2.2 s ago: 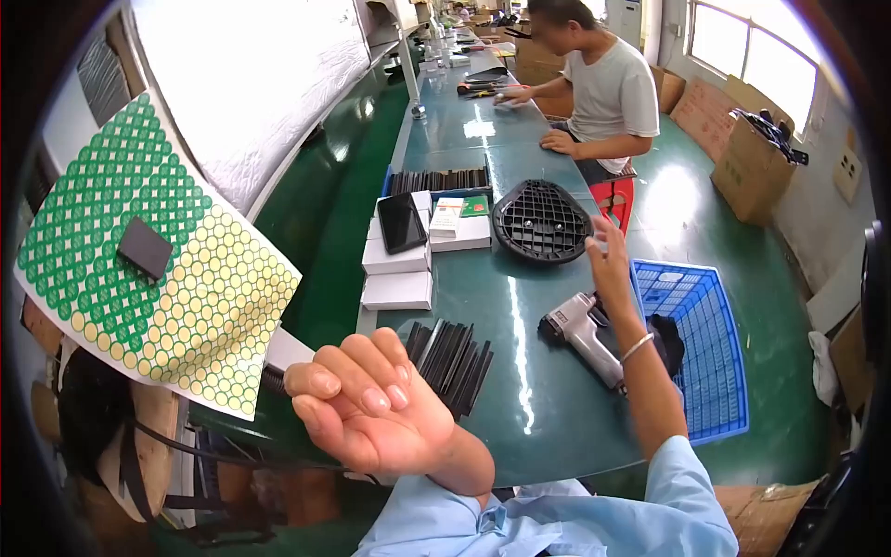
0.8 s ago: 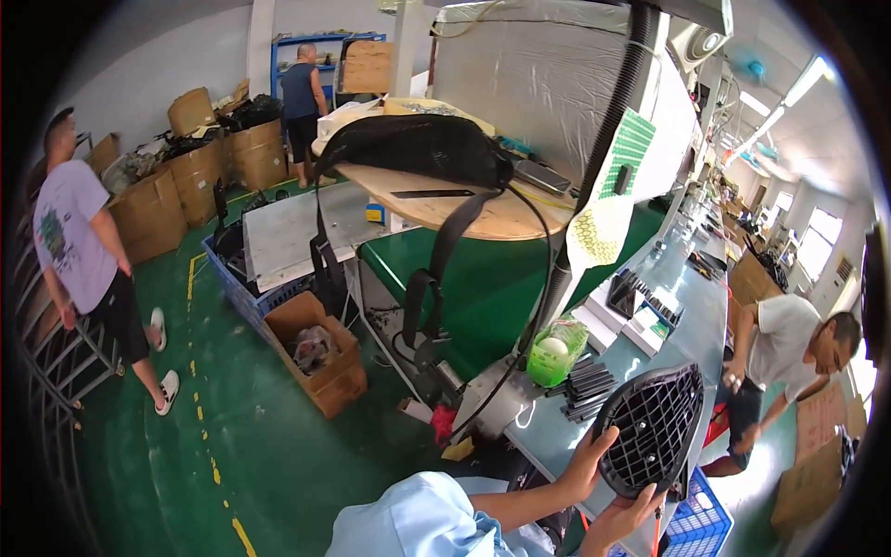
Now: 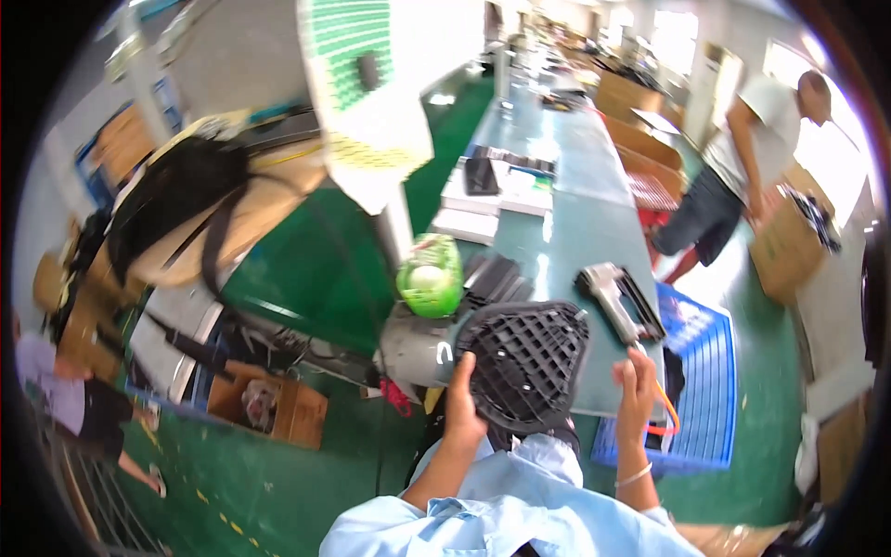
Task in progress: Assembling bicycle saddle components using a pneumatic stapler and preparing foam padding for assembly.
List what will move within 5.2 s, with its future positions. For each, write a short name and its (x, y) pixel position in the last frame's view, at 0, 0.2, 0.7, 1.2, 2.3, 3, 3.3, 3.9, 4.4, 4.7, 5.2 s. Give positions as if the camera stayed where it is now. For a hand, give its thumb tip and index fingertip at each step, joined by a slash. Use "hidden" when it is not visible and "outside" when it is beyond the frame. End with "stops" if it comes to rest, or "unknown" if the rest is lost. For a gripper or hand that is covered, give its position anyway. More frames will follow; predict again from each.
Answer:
black bicycle saddle: (523, 362) (522, 363) (520, 362) (534, 361) (548, 349) (546, 355) (544, 357) (564, 345) (563, 345) (559, 344) (547, 342)
gray pneumatic stapler: (618, 302) (619, 301) (620, 299) (686, 352) (649, 407) (643, 416) (630, 423) (642, 422) (633, 433) (620, 438) (618, 442)
left hand: (469, 356)/(485, 348) (464, 354)/(478, 346) (458, 357)/(469, 351) (478, 321)/(493, 321) (521, 316)/(516, 299) (519, 330)/(512, 312) (516, 335)/(508, 316) (546, 329)/(535, 308) (546, 331)/(534, 309) (545, 332)/(533, 311) (525, 335)/(515, 317)
right hand: (628, 366)/(630, 356) (640, 340)/(643, 332) (607, 318)/(622, 289) (669, 388)/(670, 362) (644, 433)/(647, 430) (631, 449)/(631, 435) (620, 458)/(622, 448) (628, 456)/(634, 434) (618, 464)/(621, 448) (606, 470)/(611, 452) (603, 473)/(610, 458)

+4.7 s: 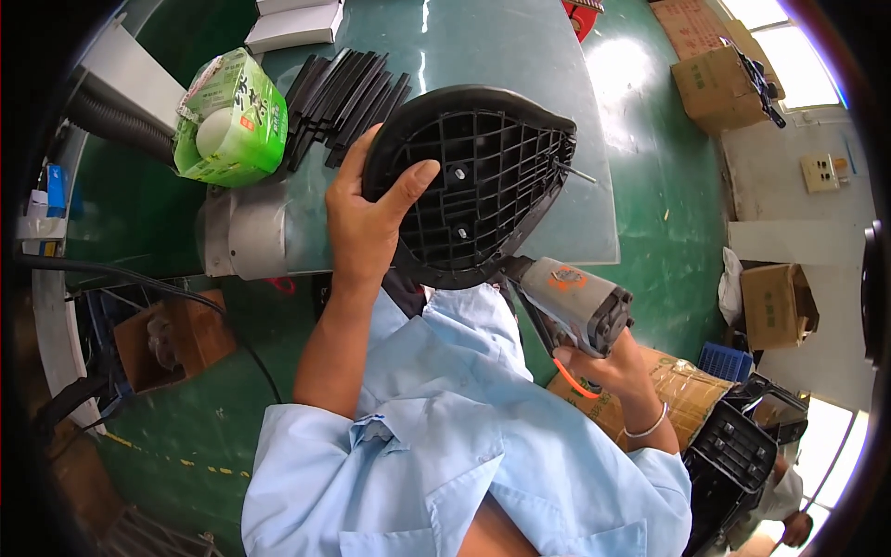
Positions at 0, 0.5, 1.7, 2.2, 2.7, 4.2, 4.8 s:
black bicycle saddle: (465, 184) (443, 189) (457, 184) (444, 194) (436, 194) (482, 150) (443, 163)
gray pneumatic stapler: (571, 308) (571, 316) (566, 313) (556, 321) (542, 324) (551, 308) (532, 321)
left hand: (436, 164)/(407, 129) (397, 185)/(375, 149) (412, 207)/(380, 174) (389, 282)/(345, 235) (380, 276)/(328, 221) (438, 236)/(379, 184) (414, 259)/(357, 217)
right hand: (558, 356)/(559, 323) (555, 362)/(560, 333) (551, 363)/(554, 343) (537, 377)/(537, 353) (523, 385)/(519, 358) (535, 364)/(527, 325) (519, 386)/(500, 349)

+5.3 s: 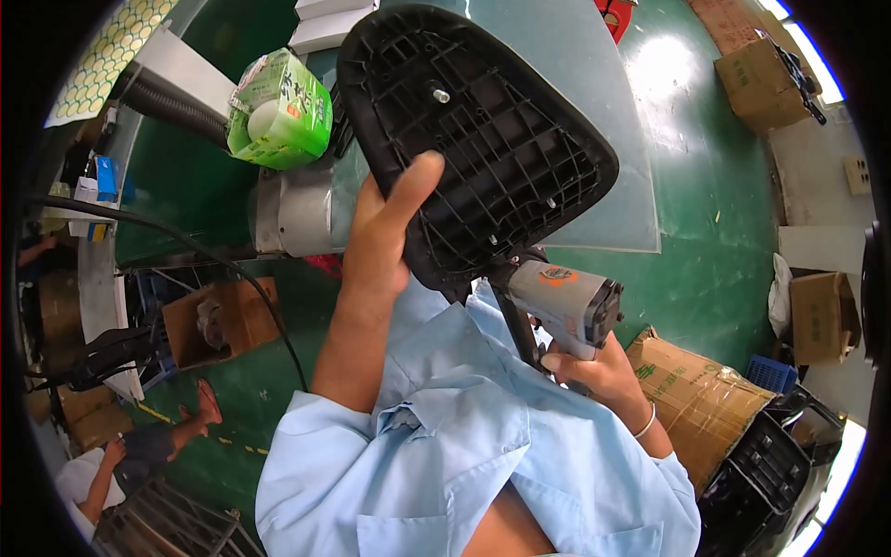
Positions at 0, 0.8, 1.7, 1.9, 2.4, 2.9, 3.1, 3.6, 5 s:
black bicycle saddle: (471, 145) (479, 138) (435, 174) (430, 173) (478, 164) (505, 158) (502, 156) (497, 160) (488, 147)
gray pneumatic stapler: (560, 306) (582, 289) (590, 284) (591, 272) (605, 285) (626, 283) (619, 276) (604, 286) (572, 288)
left hand: (410, 168)/(415, 133) (419, 153)/(432, 147) (419, 246)/(448, 255) (440, 296)/(444, 319) (450, 151)/(416, 123) (467, 187)/(438, 111) (466, 188)/(440, 111) (468, 200)/(433, 126) (466, 186)/(435, 122)
right hand: (547, 360)/(548, 340) (559, 338)/(562, 307) (572, 338)/(570, 310) (571, 329)/(578, 311) (583, 338)/(590, 299) (606, 328)/(608, 289) (600, 323)/(601, 286) (582, 333)/(590, 312) (553, 336)/(564, 303)

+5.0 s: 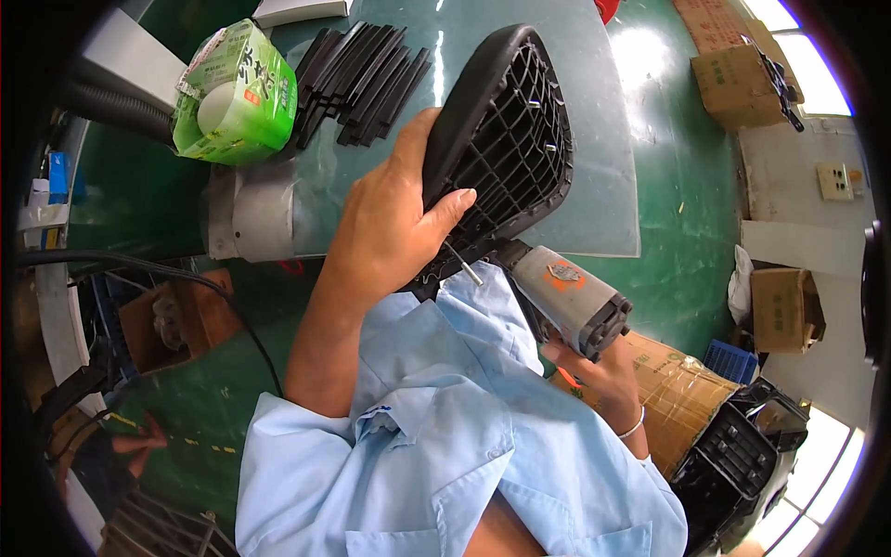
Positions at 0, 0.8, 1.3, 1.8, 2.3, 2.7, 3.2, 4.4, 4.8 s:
black bicycle saddle: (497, 150) (495, 151) (468, 141) (477, 128) (471, 130) (467, 127) (455, 129) (428, 99) (441, 99)
gray pneumatic stapler: (565, 302) (551, 321) (569, 318) (554, 305) (549, 306) (548, 301) (545, 295) (562, 277) (621, 251)
left hand: (468, 192)/(437, 114) (469, 189)/(433, 118) (440, 165)/(425, 127) (459, 164)/(424, 118) (461, 169)/(418, 123) (461, 180)/(412, 131) (448, 183)/(398, 137) (452, 185)/(421, 160) (441, 177)/(427, 157)
right hand: (546, 352)/(555, 315) (523, 380)/(532, 347) (541, 376)/(551, 347) (532, 358)/(541, 323) (532, 367)/(539, 328) (534, 365)/(536, 326) (535, 362)/(533, 329) (546, 328)/(545, 308) (604, 301)/(595, 270)

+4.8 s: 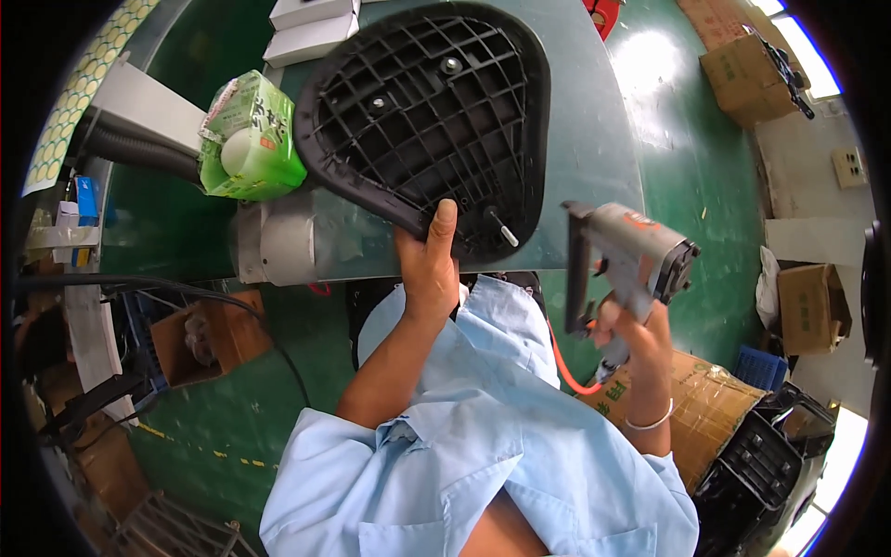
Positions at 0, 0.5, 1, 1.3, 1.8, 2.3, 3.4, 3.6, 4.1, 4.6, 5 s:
black bicycle saddle: (434, 128) (434, 171) (421, 162) stops
gray pneumatic stapler: (626, 262) (592, 101) (556, 87) (567, 98) stops
left hand: (440, 202)/(429, 183) (367, 183)/(368, 162) (103, 269)/(81, 231) unknown
right hand: (608, 313)/(600, 282) (591, 124)/(609, 96) (540, 101)/(554, 66) (524, 35)/(535, 11) unknown

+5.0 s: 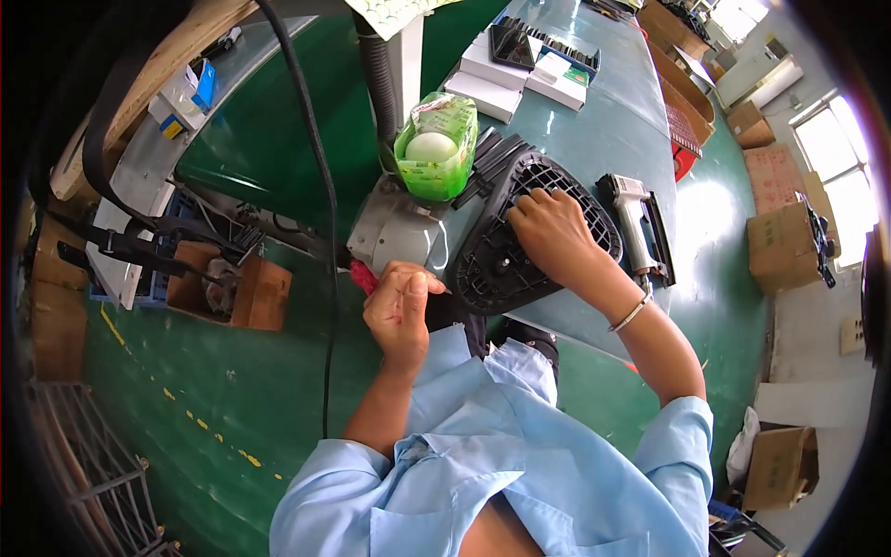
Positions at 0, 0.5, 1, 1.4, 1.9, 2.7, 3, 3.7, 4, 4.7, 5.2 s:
black bicycle saddle: (526, 237) (526, 237) (535, 231) (533, 236) (554, 236) (315, 250) (299, 158) (524, 86) stops
bunch of black strips: (494, 160) (494, 160) (494, 160) (494, 160) (494, 160) (494, 160) (494, 160) (494, 160) (494, 160) (496, 175) (504, 179)
left hand: (423, 275)/(435, 286) (403, 274)/(416, 284) (439, 302)/(434, 303) (487, 236)/(477, 212) (507, 210)/(494, 208) (233, 262)/(240, 252) (232, 182)/(244, 186) (288, 241)/(291, 239) (466, 253)/(468, 246) (546, 199)/(533, 189) (540, 186)/(530, 182)
right hand: (522, 228)/(523, 225) (536, 234)/(533, 232) (539, 240)/(524, 227) (612, 243)/(604, 222) (616, 269)/(615, 256) (583, 241)/(579, 235) (569, 223)/(567, 220) (557, 173)/(545, 177) (561, 170)/(548, 173) (565, 170)/(551, 172) (571, 170)/(556, 174)

